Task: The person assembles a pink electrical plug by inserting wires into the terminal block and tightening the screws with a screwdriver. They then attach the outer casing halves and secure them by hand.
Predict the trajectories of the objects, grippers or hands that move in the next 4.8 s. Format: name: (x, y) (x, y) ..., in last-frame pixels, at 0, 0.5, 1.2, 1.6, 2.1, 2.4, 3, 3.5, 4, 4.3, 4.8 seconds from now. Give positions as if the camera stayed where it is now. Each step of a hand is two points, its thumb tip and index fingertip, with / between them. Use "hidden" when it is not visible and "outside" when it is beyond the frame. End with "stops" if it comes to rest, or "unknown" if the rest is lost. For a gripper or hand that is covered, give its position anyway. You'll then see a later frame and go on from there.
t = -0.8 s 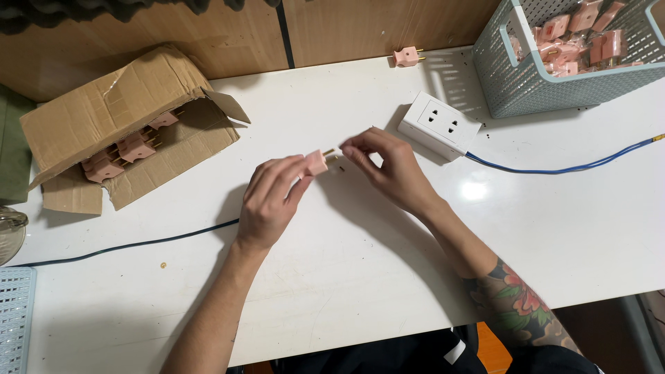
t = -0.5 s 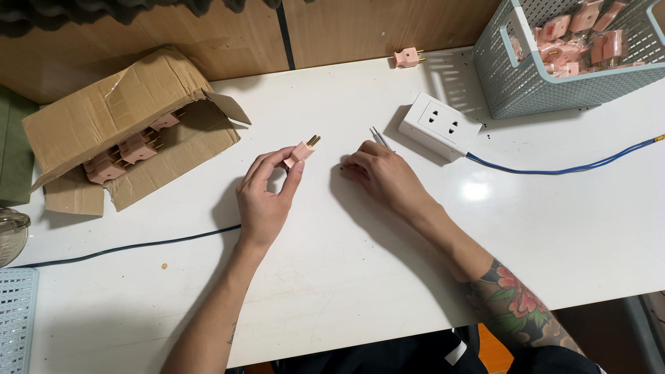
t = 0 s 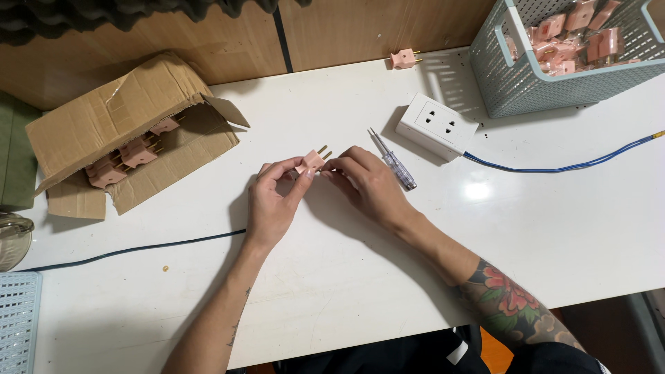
pink plug with dark cord: (312, 162) (316, 163) (306, 157) (310, 159) (312, 159) (309, 159) (307, 167) (317, 187) (321, 196) stops
clear-handled tester screwdriver: (395, 163) (395, 163) (368, 176) (356, 188) (353, 190) (347, 187) (350, 186) (351, 189) hidden hidden hidden
left hand: (310, 174)/(305, 164) (313, 179)/(312, 167) (304, 168)/(299, 158) (308, 171)/(302, 159) (311, 173)/(305, 162) (309, 173)/(300, 161) (300, 175)/(301, 181) (301, 190)/(305, 199) (307, 199)/(309, 206) stops
right hand: (330, 174)/(331, 169) (326, 171)/(327, 166) (364, 180)/(366, 169) (356, 192)/(356, 185) (350, 194)/(354, 189) (352, 197)/(351, 195) (349, 194)/(355, 186) (351, 190)/(348, 189) (364, 186)/(352, 195) (354, 194)/(355, 195) (359, 190)/(346, 201)

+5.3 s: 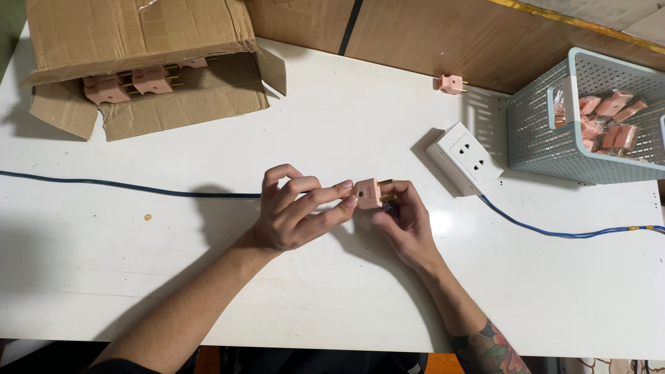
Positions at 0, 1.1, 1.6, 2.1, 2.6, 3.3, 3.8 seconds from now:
pink plug with dark cord: (368, 193) (368, 194) (363, 186) (346, 157) (330, 161) (369, 194) (363, 195)
clear-handled tester screwdriver: (387, 206) (384, 211) (406, 168) stops
white socket box with blue wire: (464, 158) (464, 158) (464, 158) (467, 157) (365, 203) (368, 207) (369, 207)
left hand: (351, 191)/(351, 201) (354, 195)/(356, 202) (355, 192)/(348, 180) (336, 167)/(337, 151) (312, 160)/(330, 158) (368, 202)/(377, 190) (353, 208)/(346, 190)
right hand: (370, 213)/(375, 191) (390, 207)/(375, 232) (406, 180)/(409, 161) (459, 177)/(493, 151) (360, 232)/(380, 185) (360, 236)/(384, 169) (391, 202)/(367, 201)

